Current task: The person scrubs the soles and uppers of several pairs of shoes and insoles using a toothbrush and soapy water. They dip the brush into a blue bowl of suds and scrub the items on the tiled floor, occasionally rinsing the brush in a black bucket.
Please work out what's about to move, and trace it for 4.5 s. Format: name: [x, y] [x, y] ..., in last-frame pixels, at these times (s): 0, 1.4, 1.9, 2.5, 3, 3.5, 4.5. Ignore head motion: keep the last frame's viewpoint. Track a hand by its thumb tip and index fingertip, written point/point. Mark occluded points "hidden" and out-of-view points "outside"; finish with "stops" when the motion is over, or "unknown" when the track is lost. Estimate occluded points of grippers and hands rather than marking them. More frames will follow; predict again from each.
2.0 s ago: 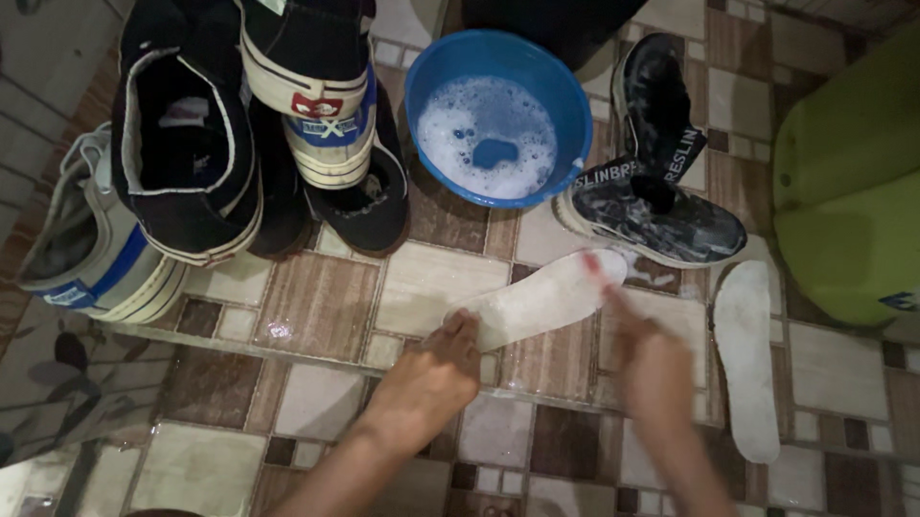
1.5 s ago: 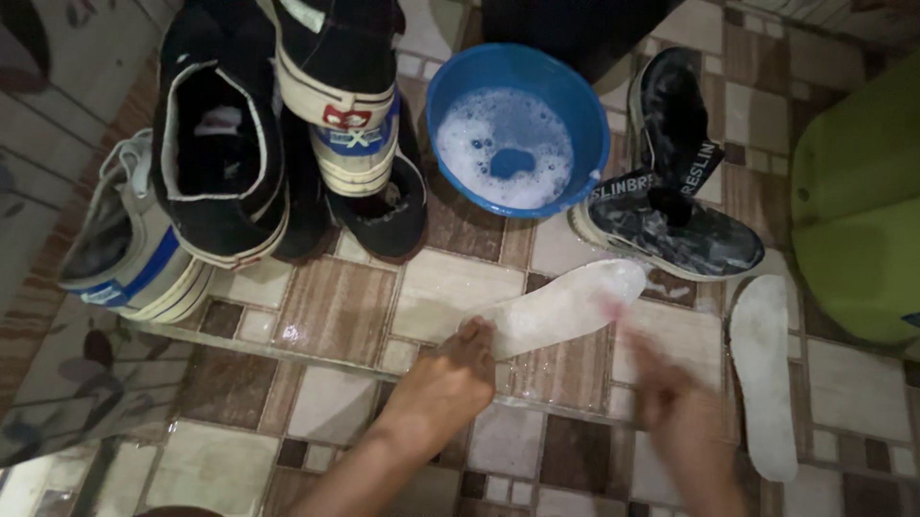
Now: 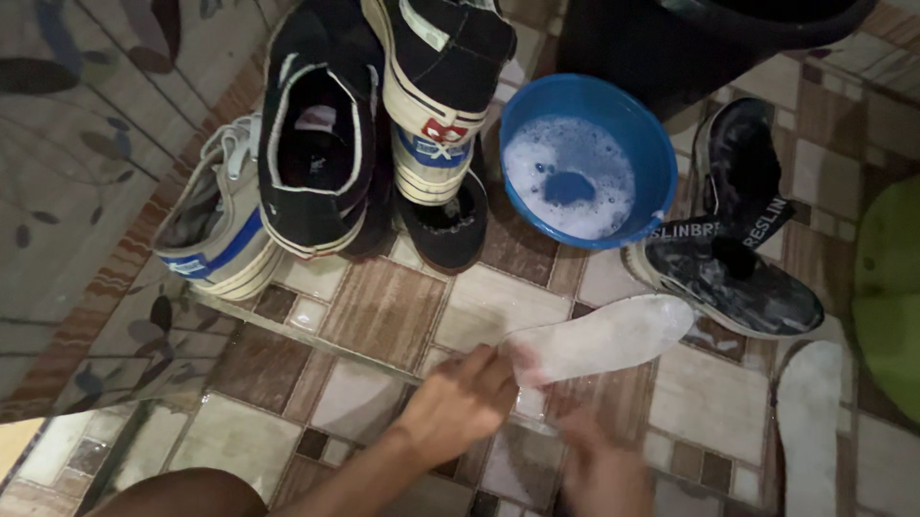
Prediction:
red toothbrush: [543, 385] [567, 374] [600, 376] [658, 350] [591, 350] [697, 365] [693, 357]
left hand: [488, 402]/[495, 386] [494, 404]/[493, 392] [504, 396]/[503, 387] [514, 387]/[514, 380] [529, 395]/[534, 374] [515, 377]/[515, 372] [529, 382]/[560, 365]
right hand: [584, 426]/[579, 405] [587, 419]/[583, 407] [626, 441]/[625, 414] [661, 396]/[659, 383] [624, 387]/[626, 375] [681, 410]/[687, 400] [701, 396]/[701, 386]

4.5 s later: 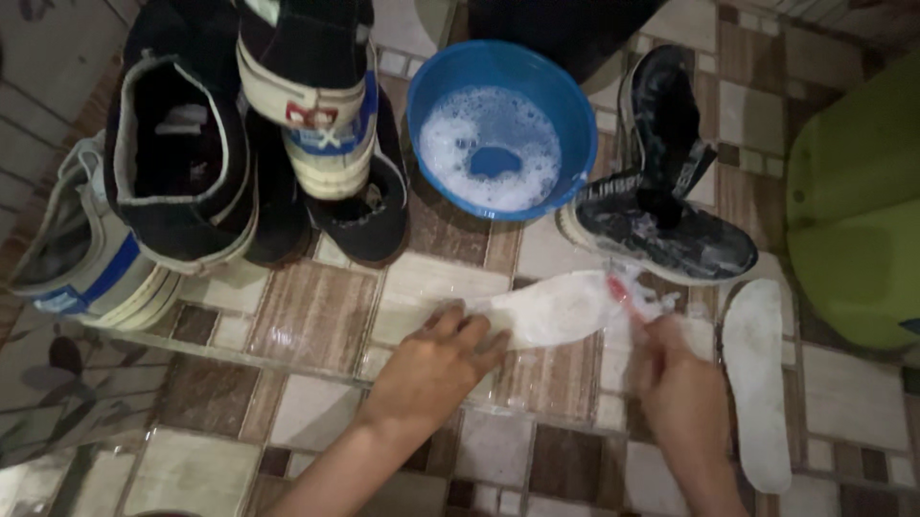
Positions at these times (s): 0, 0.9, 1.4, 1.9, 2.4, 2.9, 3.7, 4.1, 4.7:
red toothbrush: [632, 310] [631, 305] [589, 338] [555, 189] [547, 171] [513, 345] [494, 342] [520, 326] [543, 299]
white shoe insole: [535, 313] [535, 315] [534, 318] [504, 371] [450, 363] [472, 353] [470, 344] [470, 346] [469, 351]
left hand: [469, 364]/[499, 341] [469, 364]/[498, 340] [468, 361]/[500, 336] [497, 411]/[505, 388] [557, 391]/[491, 307] [485, 416]/[482, 374] [482, 414]/[472, 380] [478, 402]/[473, 367] [477, 394]/[484, 339]
right hand: [643, 348]/[643, 337] [626, 345]/[628, 345] [616, 370]/[619, 363] [591, 225]/[583, 198] [576, 199]/[568, 176] [560, 378]/[550, 358] [533, 370]/[521, 343] [553, 360]/[532, 319] [564, 328]/[562, 312]

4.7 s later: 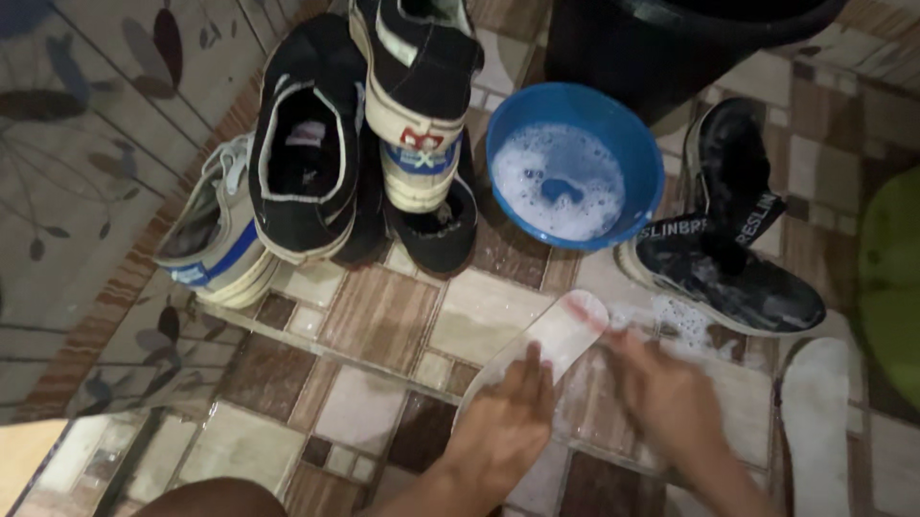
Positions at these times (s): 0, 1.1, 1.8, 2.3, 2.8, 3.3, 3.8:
red toothbrush: [602, 329] [597, 355] [588, 344] [589, 349] [663, 204] [647, 166] [548, 360]
white shoe insole: [526, 369] [536, 357] [539, 353] [534, 355] [537, 357] [558, 333] [540, 330]
left hand: [530, 412]/[541, 359] [528, 415]/[550, 358] [529, 410]/[551, 354] [521, 412]/[545, 359] [526, 421]/[532, 395] [496, 356]/[494, 345] [498, 386]/[507, 370]
right hand: [622, 360]/[620, 343] [626, 388]/[626, 371] [626, 372]/[614, 355] [630, 376]/[617, 358] [691, 245]/[689, 227] [683, 205]/[666, 178] [583, 410]/[570, 372]

